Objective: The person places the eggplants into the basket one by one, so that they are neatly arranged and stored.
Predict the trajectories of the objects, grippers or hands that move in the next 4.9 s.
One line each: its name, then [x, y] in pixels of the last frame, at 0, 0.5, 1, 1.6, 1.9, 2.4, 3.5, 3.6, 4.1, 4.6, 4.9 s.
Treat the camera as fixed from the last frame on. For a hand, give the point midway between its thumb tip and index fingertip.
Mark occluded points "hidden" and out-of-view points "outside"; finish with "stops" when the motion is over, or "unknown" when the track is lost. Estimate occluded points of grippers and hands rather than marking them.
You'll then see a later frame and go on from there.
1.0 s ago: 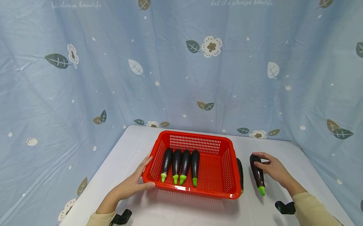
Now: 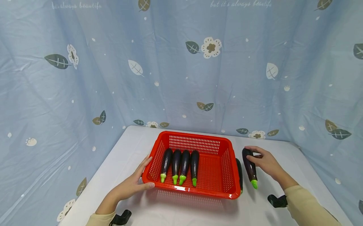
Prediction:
dark purple eggplant with green stem: [250, 166] [247, 163] [244, 160] [238, 157] [234, 156] [227, 154] [212, 156] [211, 157] [207, 162] [204, 165] [204, 167]
right hand: [246, 153] [243, 150] [240, 147] [234, 143] [230, 142] [224, 140] [207, 144] [206, 145] [203, 150] [201, 154] [200, 156]

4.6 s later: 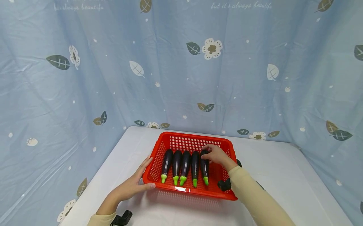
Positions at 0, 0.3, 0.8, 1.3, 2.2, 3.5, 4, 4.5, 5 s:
right hand: [201, 155] [201, 156] [200, 159] [202, 158] [204, 153] [218, 144] [225, 144] [233, 146] [240, 153]

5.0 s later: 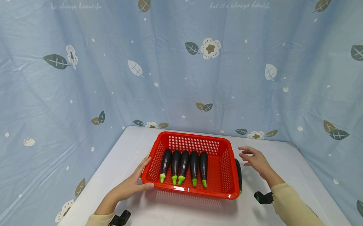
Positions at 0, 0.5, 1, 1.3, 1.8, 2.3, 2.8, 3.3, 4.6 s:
dark purple eggplant with green stem: [239, 174] [239, 174] [239, 174] [239, 174] [240, 175] [241, 176] [245, 178] [251, 178] [255, 179]
right hand: [239, 152] [241, 158] [238, 163] [237, 164] [235, 164] [236, 166] [243, 167] [250, 167] [253, 168]

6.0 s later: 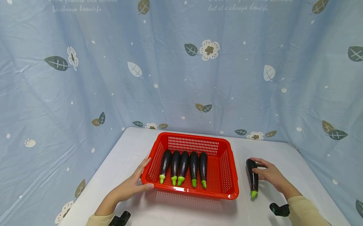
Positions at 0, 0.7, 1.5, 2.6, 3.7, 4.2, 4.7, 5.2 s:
dark purple eggplant with green stem: [253, 176] [252, 174] [249, 170] [244, 161] [231, 154] [224, 153] [216, 156] [212, 160]
right hand: [252, 165] [251, 163] [248, 159] [242, 150] [229, 142] [222, 142] [214, 144] [209, 150]

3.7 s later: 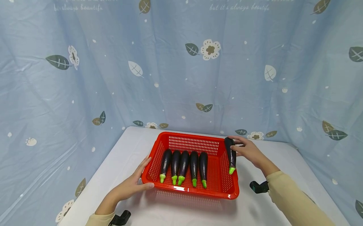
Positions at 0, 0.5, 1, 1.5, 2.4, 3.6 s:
dark purple eggplant with green stem: [231, 154] [224, 152] [217, 155] [213, 160] [212, 168] [213, 169]
right hand: [229, 142] [223, 141] [215, 144] [210, 149] [209, 158] [209, 155]

